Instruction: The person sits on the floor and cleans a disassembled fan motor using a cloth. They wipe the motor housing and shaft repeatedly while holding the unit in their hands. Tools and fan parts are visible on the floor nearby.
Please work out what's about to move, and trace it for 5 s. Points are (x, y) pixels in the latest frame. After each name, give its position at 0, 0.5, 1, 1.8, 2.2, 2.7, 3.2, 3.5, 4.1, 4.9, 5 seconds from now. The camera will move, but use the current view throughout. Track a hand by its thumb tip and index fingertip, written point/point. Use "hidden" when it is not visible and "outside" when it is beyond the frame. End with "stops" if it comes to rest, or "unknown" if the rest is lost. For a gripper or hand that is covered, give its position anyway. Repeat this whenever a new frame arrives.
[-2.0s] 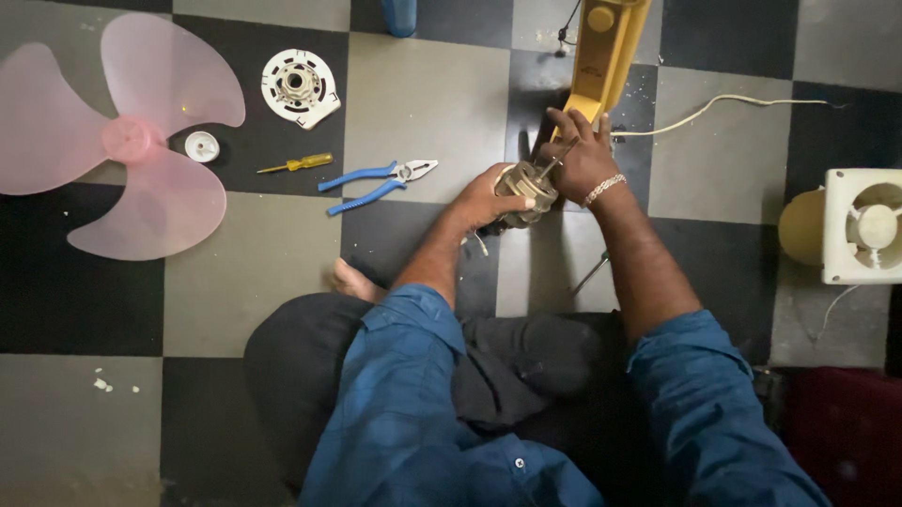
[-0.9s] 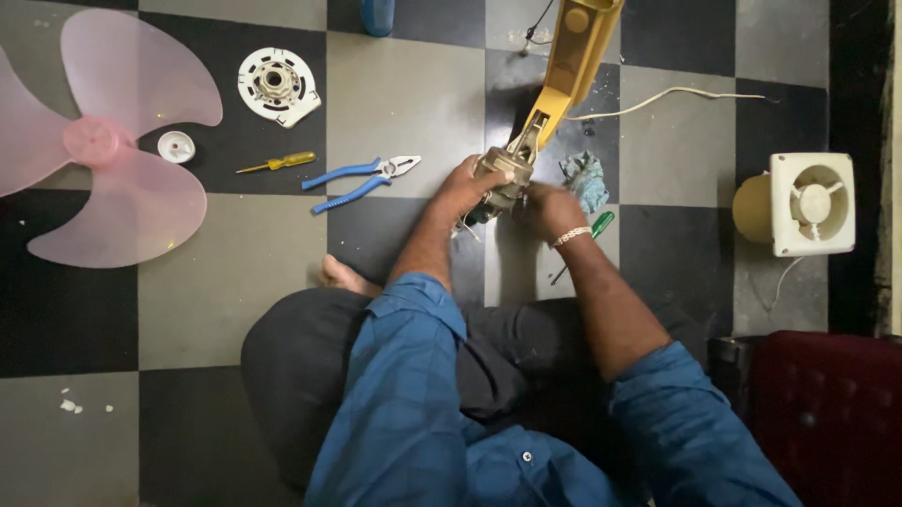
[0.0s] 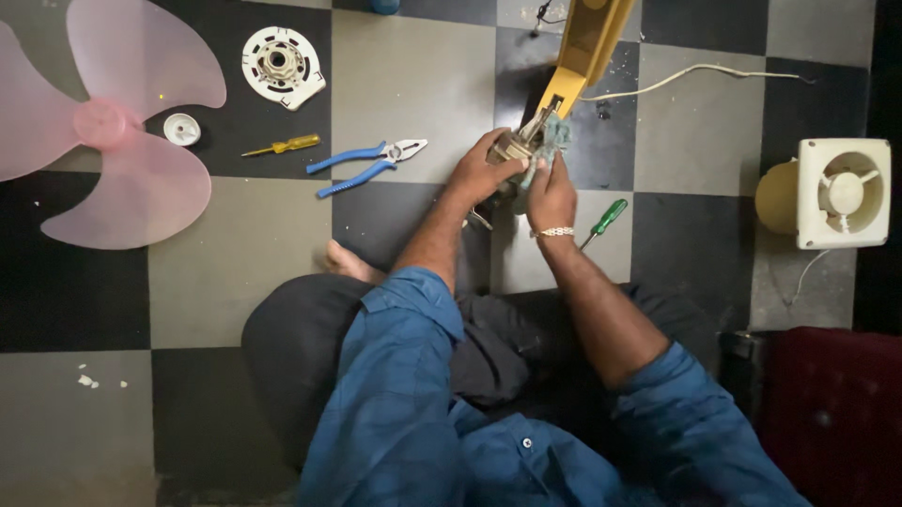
fan motor with yellow stand: (547, 113) (548, 124) (546, 133) (579, 183) (570, 181) (571, 179) (572, 180) (566, 171) (572, 173) stops
blue-green cloth: (551, 144) (582, 225) (555, 184) (615, 239) (621, 225) (629, 226) (702, 166) (703, 157) (649, 199) (613, 208) (614, 208)
left hand: (523, 165)/(509, 133) (540, 197)/(507, 113) (539, 193)/(519, 141) (587, 133)/(572, 169) (568, 125)/(565, 152) (556, 121)/(574, 140) (531, 134)/(578, 146) (518, 128)/(555, 144) (561, 126)/(550, 117) (575, 194)/(563, 159) (552, 174)/(548, 141)
right hand: (543, 162)/(554, 146) (587, 195)/(595, 192) (544, 201)/(559, 146) (616, 205)/(603, 191) (617, 181)/(609, 187) (630, 177)/(617, 187) (777, 136)/(735, 125) (773, 133)/(740, 125) (669, 203)/(681, 173) (628, 218)/(636, 208) (628, 217)/(638, 207)

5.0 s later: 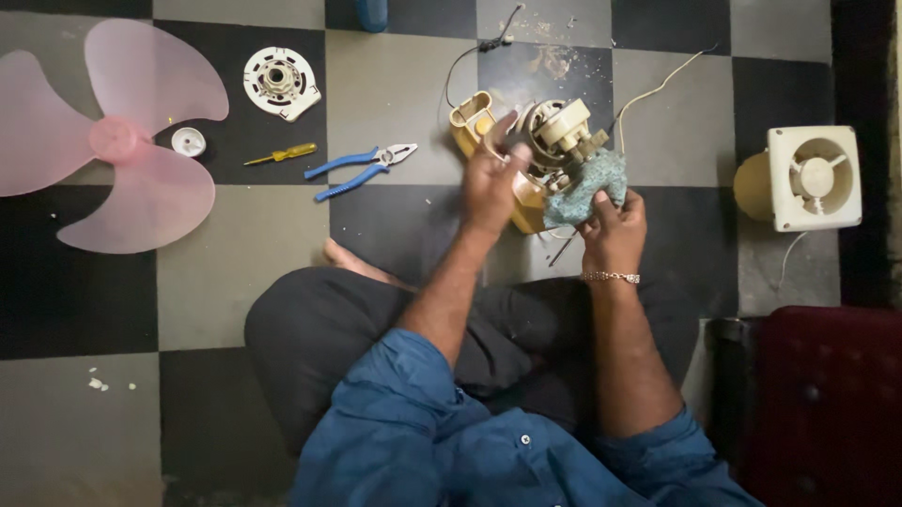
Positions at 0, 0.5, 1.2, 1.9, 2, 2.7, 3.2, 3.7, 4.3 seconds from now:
blue-green cloth: (589, 189) (602, 186) (641, 159) (604, 122) (600, 122) (641, 111) (573, 195) (569, 186) (529, 222)
left hand: (526, 152)/(521, 124) (495, 133)/(507, 124) (531, 122)/(536, 122) (539, 127)/(544, 113) (540, 126)/(542, 114) (542, 118)/(542, 109) stops
right hand: (602, 195)/(611, 186) (620, 191)/(616, 178) (665, 153)/(691, 133) (588, 124)/(586, 93) (582, 121)/(592, 86) (635, 98)/(645, 98) (568, 201)/(580, 188) (532, 206)/(530, 191) (524, 252)/(532, 255)

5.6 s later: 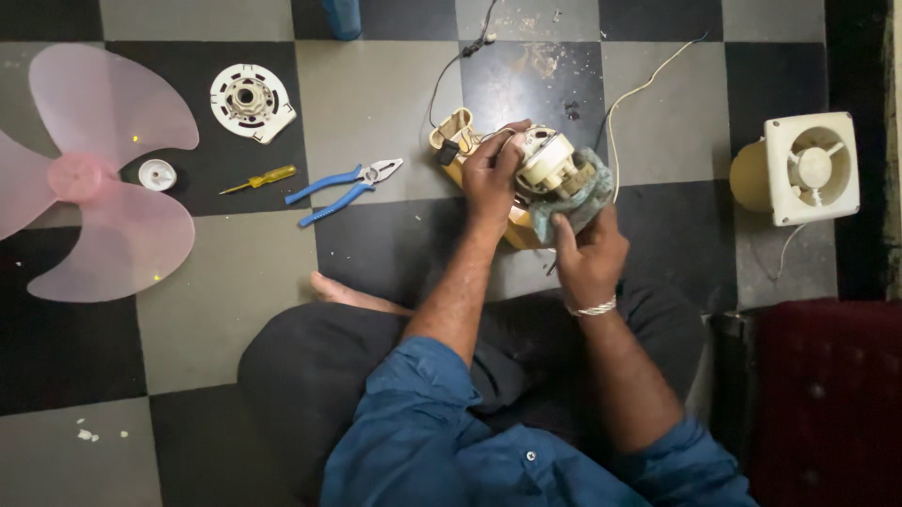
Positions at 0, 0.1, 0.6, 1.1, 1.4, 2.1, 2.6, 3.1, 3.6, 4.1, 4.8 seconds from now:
blue-green cloth: (578, 201) (576, 204) (591, 215) (569, 187) (576, 196) (566, 143) (556, 118) (602, 177) (527, 115) (592, 191) (552, 155)
right hand: (563, 214)/(586, 201) (557, 214)/(575, 215) (591, 225)/(594, 215) (569, 191)/(567, 174) (596, 169)/(580, 164) (583, 136)/(577, 130) (575, 140)/(562, 128) (605, 177)/(592, 162) (541, 127)/(524, 116) (612, 190)/(605, 171) (567, 132)/(557, 143)

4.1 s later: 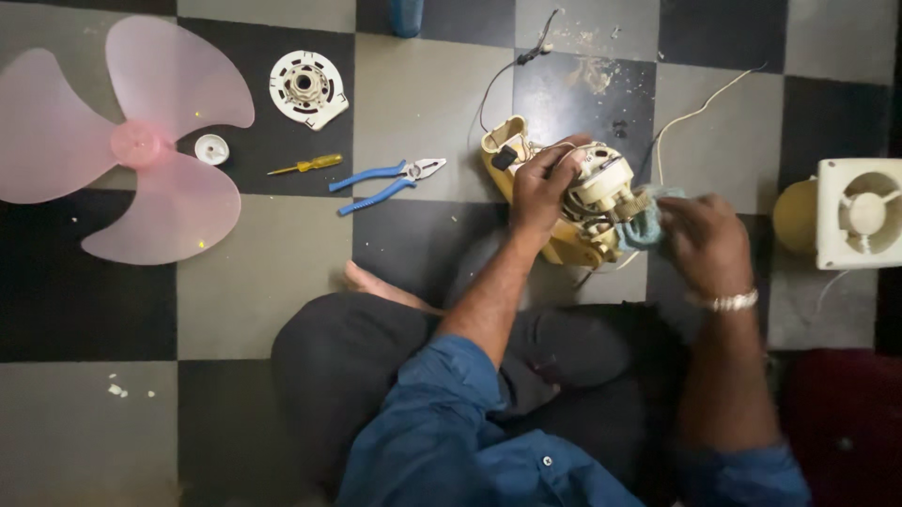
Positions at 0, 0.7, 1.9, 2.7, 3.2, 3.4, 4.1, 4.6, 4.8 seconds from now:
fan motor with yellow stand: (586, 197) (592, 214) (610, 202) (616, 213) (625, 205) (622, 209) (614, 205) stops
blue-green cloth: (645, 220) (613, 179) (628, 222) (637, 244) (634, 243) (608, 268) (652, 234) (686, 251) (684, 237)
left hand: (576, 158)/(584, 143) (561, 147)/(593, 141) (626, 155)/(634, 145) (627, 166)/(634, 160) (621, 161)/(624, 153) (619, 164)/(623, 154) (609, 168)/(613, 152) (607, 170)/(612, 156) (606, 165)/(607, 150)
right hand: (666, 221)/(662, 202) (635, 157)/(618, 167) (603, 246)/(617, 223) (600, 269)/(628, 239) (594, 276)/(595, 255) (597, 304)/(601, 280) (639, 241)/(679, 215) (686, 252)/(689, 247) (691, 244)/(682, 240)

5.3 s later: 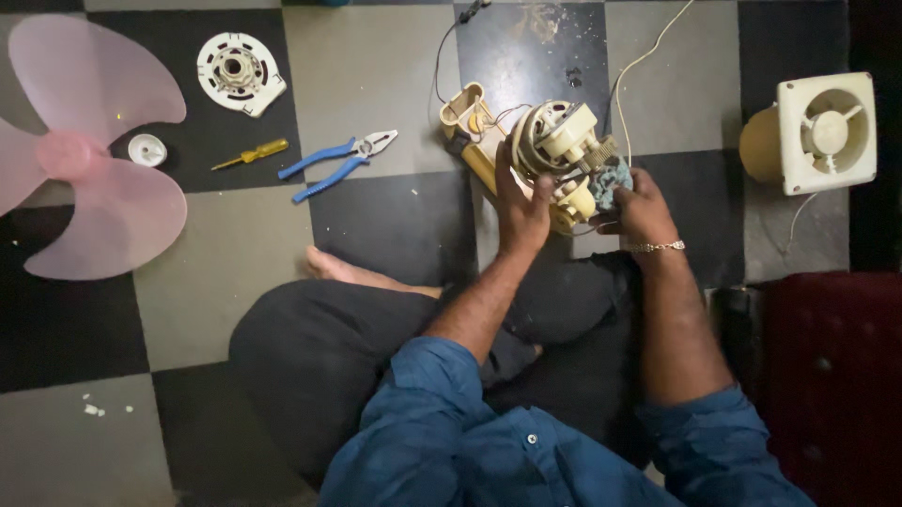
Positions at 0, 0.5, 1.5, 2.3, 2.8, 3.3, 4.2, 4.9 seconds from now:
fan motor with yellow stand: (547, 158) (539, 153) (511, 176) (502, 194) (513, 201) (494, 199) (506, 208) (506, 207)
blue-green cloth: (610, 183) (610, 181) (640, 188) (542, 202) (548, 212) (535, 249) (574, 225) (561, 228)
left hand: (546, 177)/(500, 145) (576, 197)/(565, 191) (503, 124)/(528, 136) (506, 171)/(528, 192) (521, 181)/(539, 197) (496, 174)/(553, 187) (518, 186)/(551, 199) (519, 188)/(562, 191)
right hand: (617, 185)/(608, 174) (630, 158)/(613, 166) (657, 174)/(667, 163) (537, 202)/(535, 179) (548, 232)/(542, 198) (530, 243)/(526, 223) (581, 221)/(580, 197) (548, 225)/(563, 208)

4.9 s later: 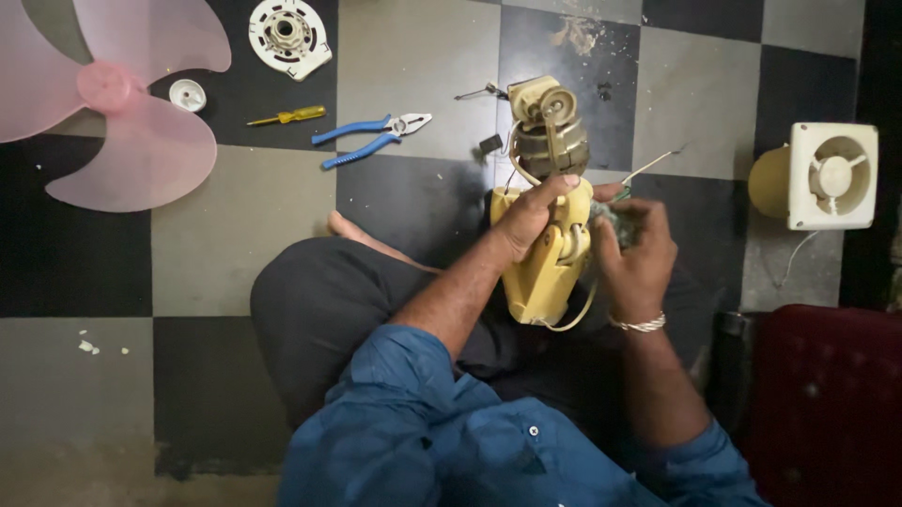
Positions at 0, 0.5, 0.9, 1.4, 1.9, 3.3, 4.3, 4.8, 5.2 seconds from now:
fan motor with yellow stand: (557, 200) (560, 188) (554, 172) (532, 163) (528, 160) (510, 157) (518, 155) (528, 163) (520, 151)
blue-green cloth: (615, 221) (607, 197) (592, 190) (612, 185) (606, 183) (588, 148) (608, 215) (614, 157) (597, 191)
left hand: (575, 180)/(612, 190) (574, 162)/(595, 178) (557, 153)/(603, 175) (556, 147)/(592, 133) (554, 148)/(583, 128) (539, 144)/(574, 121) (516, 142)/(558, 125) (559, 158)/(584, 114) (550, 143)/(573, 122)
right hand: (602, 217)/(619, 201) (620, 176)/(618, 157) (583, 219)/(575, 196) (590, 210)/(593, 192) (574, 204)/(576, 184) (575, 196)/(581, 170) (567, 251)/(613, 205) (613, 168)/(606, 165) (542, 258)/(613, 198)

